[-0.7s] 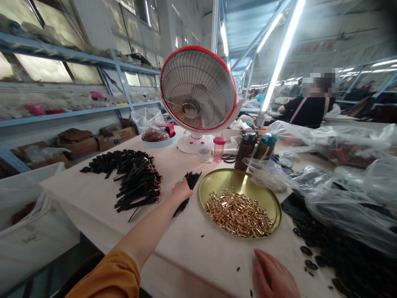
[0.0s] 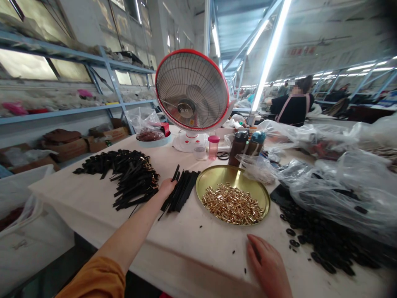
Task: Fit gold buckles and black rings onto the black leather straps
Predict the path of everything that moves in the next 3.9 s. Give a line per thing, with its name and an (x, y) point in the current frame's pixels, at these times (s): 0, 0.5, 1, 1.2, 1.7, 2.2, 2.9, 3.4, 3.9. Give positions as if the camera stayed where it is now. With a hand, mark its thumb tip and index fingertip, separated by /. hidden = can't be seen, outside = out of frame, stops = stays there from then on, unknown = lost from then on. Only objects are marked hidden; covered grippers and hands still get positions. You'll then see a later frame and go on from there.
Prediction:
black leather strap: (172, 184) (190, 180) (216, 224) (234, 254) (243, 274) (238, 287) (235, 285) (227, 277) (225, 252)
small black ring: hidden hidden hidden (293, 229) (290, 228) (274, 243) (265, 253) (246, 273) (232, 247)
left hand: (178, 181)/(176, 183) (192, 181)/(195, 182) (220, 226)/(222, 216) (241, 254)/(244, 239) (249, 258)/(254, 257) (241, 268)/(252, 265) (239, 285)/(249, 291) (240, 277)/(242, 291) (233, 252)/(237, 248)
right hand: (250, 247)/(247, 238) (252, 246)/(247, 236) (304, 250)/(300, 244) (300, 242)/(298, 237) (295, 229)/(295, 230) (270, 243)/(277, 251) (269, 252)/(265, 248) (248, 270)/(248, 266) (244, 241)/(241, 242)

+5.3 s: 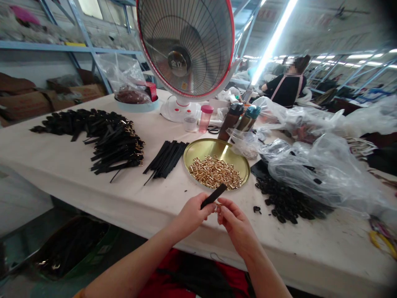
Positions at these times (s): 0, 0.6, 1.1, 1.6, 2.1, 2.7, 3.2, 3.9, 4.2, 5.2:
black leather strap: (202, 205) (202, 211) (199, 216) (204, 222) (204, 223) (206, 228) (205, 229) (206, 227) (209, 224) (209, 215)
gold buckle: (217, 208) (216, 212) (222, 208) (210, 215) (210, 217) (210, 223) (211, 224) (210, 225) (214, 220) hidden
left hand: (216, 206)/(214, 208) (216, 212)/(215, 211) (206, 214)/(208, 221) (214, 222)/(215, 222) (215, 222)/(210, 228) (218, 226)/(211, 234) (214, 226)/(209, 234) (216, 230)/(207, 239) (219, 226)/(215, 217) (221, 214)/(220, 220)
right hand: (223, 207)/(219, 201) (219, 210)/(217, 206) (226, 208)/(225, 201) (215, 214)/(210, 209) (219, 215)/(218, 224) (218, 223)/(214, 226) (214, 227)/(216, 229) (216, 229)/(220, 232) (218, 227)/(219, 230) (231, 213)/(237, 214)

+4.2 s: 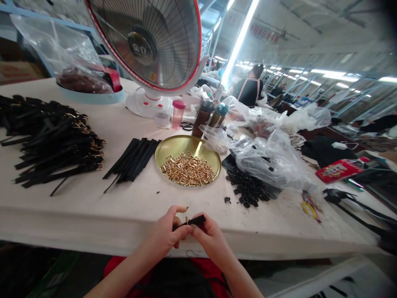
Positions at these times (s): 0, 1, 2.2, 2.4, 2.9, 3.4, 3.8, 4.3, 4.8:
black leather strap: (181, 226) (180, 217) (178, 225) (176, 226) (170, 227) (169, 229) (177, 225) (178, 228) (178, 224)
small black ring: hidden (206, 206) (198, 214) (196, 217) (195, 213) (194, 217) (195, 215) (193, 219) (189, 219)
left hand: (191, 227)/(189, 217) (193, 214)/(192, 220) (187, 224)/(189, 229) (184, 225)/(185, 230) (185, 222)/(183, 227) (185, 224)/(184, 228) (188, 222)/(188, 228) (190, 228)/(192, 227) (183, 223)/(186, 216)
right hand: (189, 228)/(192, 231) (202, 211)/(208, 211) (202, 212)/(200, 213) (199, 214)/(198, 211) (198, 211)/(199, 212) (196, 214)/(195, 214) (200, 214)/(198, 211) (196, 217)/(193, 215) (193, 219)/(189, 222)

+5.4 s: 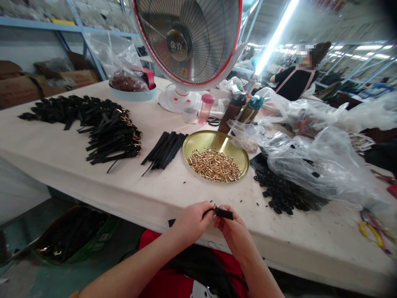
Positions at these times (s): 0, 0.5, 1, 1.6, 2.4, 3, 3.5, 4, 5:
black leather strap: (203, 215) (204, 216) (202, 217) (199, 216) (199, 222) (198, 225) (200, 222) (204, 220) (202, 195)
small black ring: hidden hidden hidden hidden hidden (209, 220) (207, 220) (211, 221) (212, 197)
gold buckle: (215, 209) (219, 211) (221, 209) (219, 208) (222, 213) (227, 212) (224, 220) hidden hidden
small black ring: (218, 212) (221, 217) (215, 214) (215, 212) (211, 219) (214, 217) (211, 219) (215, 221) (217, 198)
left hand: (214, 214)/(216, 218) (216, 218)/(216, 218) (214, 224)/(217, 218) (211, 220)/(213, 217) (211, 212)/(209, 219) (210, 217)/(209, 220) (208, 221)/(208, 219) (210, 223)/(212, 220) (158, 156)/(156, 155)
right hand: (221, 210)/(220, 211) (222, 213)/(219, 212) (221, 211)/(220, 213) (219, 207)/(218, 211) (215, 213)/(217, 212) (217, 211)/(222, 211) (214, 217)/(214, 218) (218, 219)/(213, 214) (224, 198)/(223, 194)

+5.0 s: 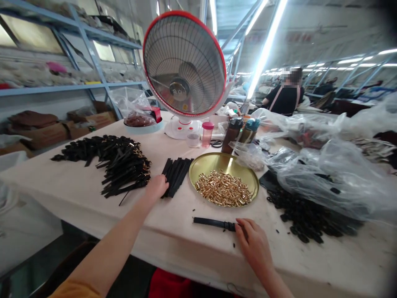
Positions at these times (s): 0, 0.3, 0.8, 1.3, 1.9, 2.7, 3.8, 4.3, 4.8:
black leather strap: (165, 171) (161, 179) (205, 201) (225, 215) (215, 225) (232, 257) (219, 258) (221, 255) (217, 245)
small black ring: hidden hidden hidden hidden hidden (303, 201) (237, 249) (233, 248) (225, 239)
left hand: (168, 184)/(166, 183) (167, 182)/(165, 179) (197, 219)/(204, 208) (221, 219)/(217, 223) (218, 227)/(218, 225) (239, 251)/(245, 244) (226, 255)/(227, 267) (229, 256)/(235, 246) (224, 242)/(224, 251)
right hand: (238, 227)/(237, 222) (239, 226)/(236, 221) (282, 217)/(278, 211) (292, 201)/(294, 195) (286, 221)/(281, 210) (302, 202)/(307, 206) (240, 248)/(237, 241) (238, 246)/(239, 249) (229, 236)/(230, 241)

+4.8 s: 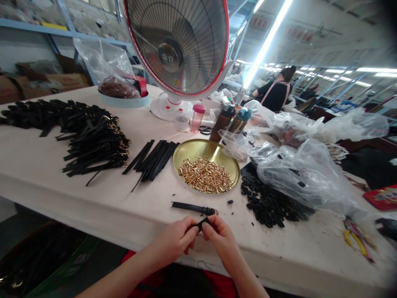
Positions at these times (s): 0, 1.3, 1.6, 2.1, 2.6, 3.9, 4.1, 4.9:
black leather strap: (192, 230) (187, 223) (184, 228) (188, 231) (186, 232) (195, 242) (196, 240) (197, 235)
gold buckle: hidden (206, 207) (208, 218) (208, 228) (204, 232) (203, 235) (202, 235) (201, 229)
left hand: (200, 228)/(198, 236) (204, 214)/(200, 215) (203, 219)/(198, 222) (204, 226)/(203, 228) (200, 232)/(200, 235) (203, 240)/(200, 244) (203, 239)/(201, 243) (208, 237)/(208, 225)
right hand: (205, 222)/(205, 227) (210, 206)/(211, 203) (210, 221)/(212, 219) (208, 231)/(208, 229) (204, 238)/(206, 226) (211, 229)/(205, 237) (212, 228)/(207, 235) (224, 225)/(215, 216)

